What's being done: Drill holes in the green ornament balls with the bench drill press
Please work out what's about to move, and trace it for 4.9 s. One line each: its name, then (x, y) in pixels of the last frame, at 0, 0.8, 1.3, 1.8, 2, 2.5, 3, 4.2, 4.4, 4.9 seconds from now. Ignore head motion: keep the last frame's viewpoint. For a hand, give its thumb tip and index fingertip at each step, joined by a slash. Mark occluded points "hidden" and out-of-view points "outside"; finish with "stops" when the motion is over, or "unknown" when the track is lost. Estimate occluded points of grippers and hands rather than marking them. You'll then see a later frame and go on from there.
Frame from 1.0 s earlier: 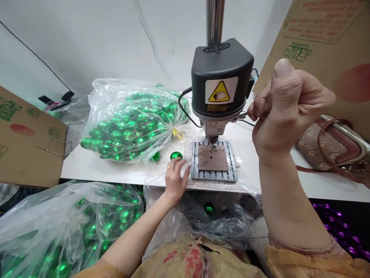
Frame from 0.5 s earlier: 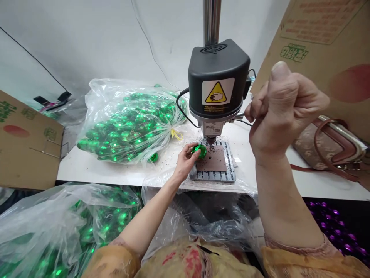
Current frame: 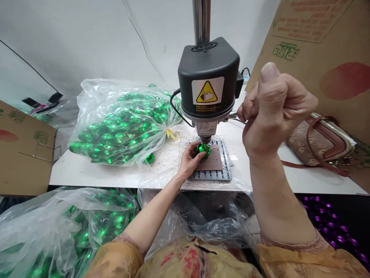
green ornament ball: (204, 150) (207, 153) (207, 154) (206, 154) (209, 176) hidden hidden hidden hidden hidden
green ornament ball: (149, 159) (149, 159) (149, 159) (149, 159) (149, 159) (142, 155) (185, 155) (206, 153) stops
left hand: (206, 151)/(201, 144) (210, 160)/(204, 148) (210, 160)/(204, 148) (210, 159)/(203, 148) (215, 183)/(208, 170) (153, 158)/(159, 156) (183, 153)/(185, 147) (210, 161)/(204, 148) stops
right hand: (267, 68)/(260, 114) (262, 109)/(255, 140) (252, 125)/(261, 150) (257, 99)/(252, 134) (262, 69)/(254, 114) (267, 71)/(255, 118) (267, 74)/(255, 119) (266, 77)/(256, 120) (265, 93)/(258, 131) (258, 122)/(259, 145)

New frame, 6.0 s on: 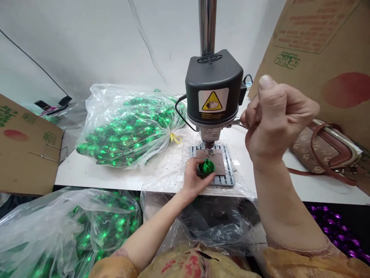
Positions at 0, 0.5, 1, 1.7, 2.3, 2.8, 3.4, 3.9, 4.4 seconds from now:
green ornament ball: (208, 167) (200, 214) hidden hidden hidden hidden hidden hidden hidden
green ornament ball: hidden hidden hidden hidden (196, 150) (207, 154) (211, 156) stops
left hand: (215, 175)/(207, 164) (178, 161)/(180, 160) (166, 151)/(168, 143) unknown
right hand: (265, 82)/(258, 121) (268, 82)/(256, 121) (270, 84)/(256, 124) (269, 89)/(256, 127) (272, 89)/(258, 128) (273, 89)/(260, 128) (270, 92)/(258, 129) (266, 112)/(263, 145) (256, 134)/(263, 154)

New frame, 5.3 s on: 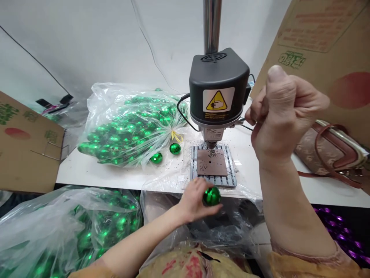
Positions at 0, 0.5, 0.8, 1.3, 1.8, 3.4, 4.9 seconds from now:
green ornament ball: (212, 196) (204, 207) hidden hidden hidden hidden hidden
green ornament ball: (175, 148) (176, 149) (195, 151) (208, 156) (213, 157) (212, 157) hidden
green ornament ball: (156, 158) (156, 158) (156, 158) (156, 158) (156, 158) (156, 158) (203, 155)
left hand: (221, 204)/(213, 186) (179, 152)/(181, 145) (194, 151)/(192, 144) (210, 161)/(206, 149) (215, 163)/(209, 151) (217, 164)/(209, 152) (205, 159)/(202, 149)
right hand: (275, 70)/(265, 113) (277, 75)/(264, 117) (277, 75)/(267, 118) (277, 74)/(268, 118) (275, 76)/(267, 117) (265, 105)/(265, 138) (277, 79)/(266, 120)

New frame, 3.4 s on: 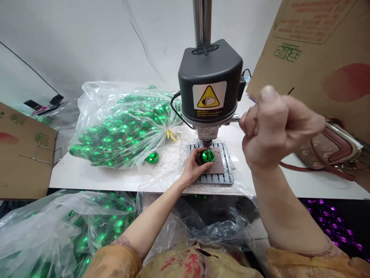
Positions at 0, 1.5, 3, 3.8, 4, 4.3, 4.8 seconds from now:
green ornament ball: (152, 158) (199, 154) (209, 156) (209, 157) (209, 157) (206, 185) (199, 215)
left hand: (213, 163)/(206, 150) (202, 158)/(198, 147) (213, 164)/(206, 151) (213, 165)/(206, 151) (214, 164)/(206, 151) (215, 189)/(205, 174) (176, 170)/(180, 166)
right hand: (260, 101)/(261, 136) (273, 72)/(261, 117) (264, 121)/(263, 149) (244, 146)/(255, 163) (255, 130)/(257, 155) (271, 73)/(261, 119) (274, 78)/(261, 123)

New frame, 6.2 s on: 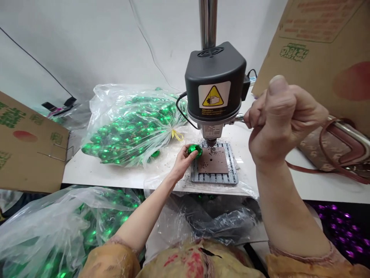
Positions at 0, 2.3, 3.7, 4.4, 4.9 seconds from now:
green ornament ball: (195, 151) (213, 154) (211, 157) stops
left hand: (196, 149)/(194, 146) (216, 163)/(210, 151) stops
right hand: (274, 82)/(264, 123) (258, 133)/(267, 154) (273, 53)/(265, 100) (250, 142)/(259, 161) (265, 102)/(260, 136)

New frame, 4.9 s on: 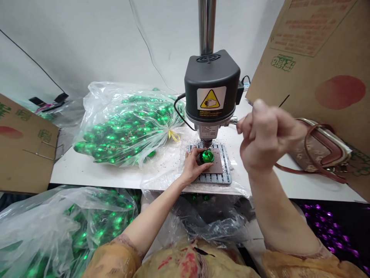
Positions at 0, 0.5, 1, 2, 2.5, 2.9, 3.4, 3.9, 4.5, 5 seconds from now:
green ornament ball: (207, 157) (202, 206) (190, 209) hidden hidden hidden hidden hidden hidden hidden
green ornament ball: hidden hidden hidden (198, 148) (208, 151) (208, 153) (208, 153) (207, 154) (207, 154) (207, 200)
left hand: (212, 163)/(205, 151) (215, 223)/(215, 202) (162, 148)/(161, 149) (196, 147)/(195, 143) (209, 156)/(203, 146) (210, 162)/(205, 151) (212, 162)/(206, 151) (212, 163)/(206, 151) (212, 162)/(206, 151) (216, 224)/(219, 210)
right hand: (256, 107)/(252, 138) (257, 77)/(253, 113) (260, 76)/(252, 112) (263, 77)/(257, 114) (263, 78)/(259, 115) (263, 79)/(258, 117) (259, 106)/(258, 140) (249, 131)/(259, 152) (242, 141)/(253, 161) (258, 86)/(253, 121)

